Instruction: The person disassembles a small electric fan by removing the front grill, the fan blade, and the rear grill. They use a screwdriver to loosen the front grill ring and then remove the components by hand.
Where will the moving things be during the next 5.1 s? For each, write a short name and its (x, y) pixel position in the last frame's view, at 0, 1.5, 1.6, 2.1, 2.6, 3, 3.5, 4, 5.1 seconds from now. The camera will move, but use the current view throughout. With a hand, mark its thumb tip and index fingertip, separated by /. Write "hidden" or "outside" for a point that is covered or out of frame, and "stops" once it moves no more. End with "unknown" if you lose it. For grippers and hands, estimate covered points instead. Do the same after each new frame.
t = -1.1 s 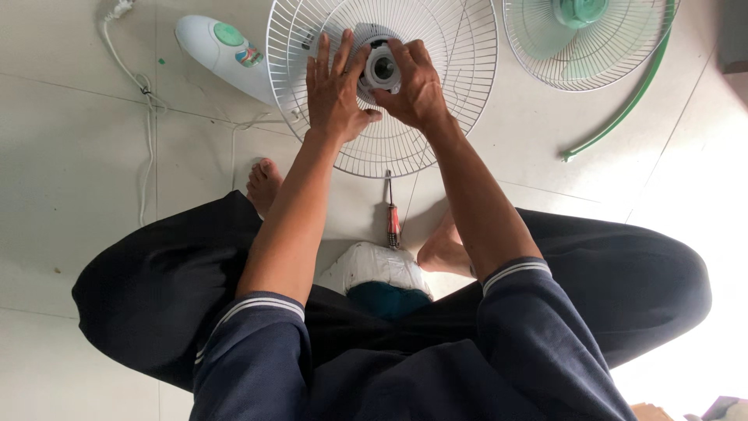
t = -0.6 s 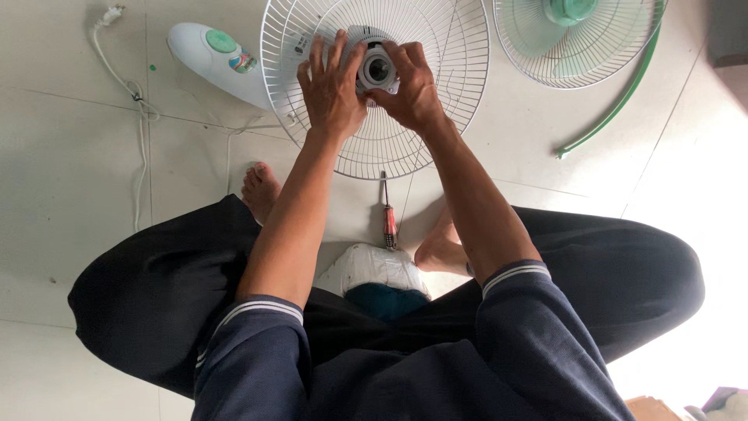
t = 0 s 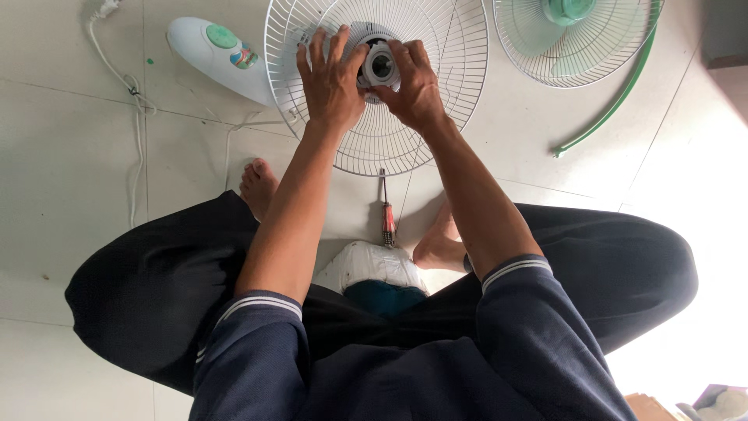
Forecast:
white plastic locking nut: (381, 66) (478, 53) (514, 58) (582, 38) (576, 3) (570, 4) stops
white wire rear fan grill: (376, 64) (374, 58) (376, 57) (379, 60) (380, 61) (377, 61) (378, 58) (383, 44) outside
left hand: (362, 90)/(364, 49) (364, 91)/(362, 48) (365, 91)/(363, 48) (366, 99)/(365, 54) (366, 101)/(363, 57) (362, 99)/(361, 55) (346, 86)/(344, 35) (290, 71)/(293, 72) (384, 54)/(379, 21)
right hand: (373, 91)/(391, 42) (481, 68)/(489, 42) (499, 68)/(530, 39) (561, 54)/(600, 25) (556, 22)/outside (572, 19)/(598, 6) (466, 66)/(471, 56) (490, 27)/(476, 38) (678, 20)/(644, 3)

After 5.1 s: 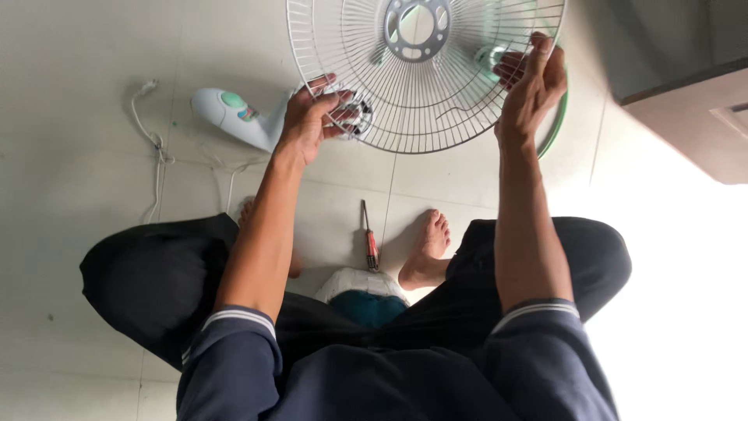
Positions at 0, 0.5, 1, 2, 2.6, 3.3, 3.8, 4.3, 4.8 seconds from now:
white wire rear fan grill: (418, 28) (435, 55) (521, 134) (519, 71) (495, 123) (460, 153) (511, 98) (462, 76) (461, 49)
left hand: (334, 95)/(332, 75) (367, 121)/(358, 87) (423, 160)/(434, 133) (418, 104)/(419, 108) (414, 156)/(408, 146) (421, 183)/(411, 167) (397, 93)/(403, 91) (393, 97)/(388, 78) (328, 72)/(343, 61)
right hand: (550, 44)/(530, 39) (553, 79)/(528, 74) (599, 131)/(576, 106) (616, 144)/(599, 129) (611, 132)/(589, 126) (538, 137)/(521, 133) (568, 126)/(557, 116) (483, 150)/(503, 126) (529, 128)/(520, 114)

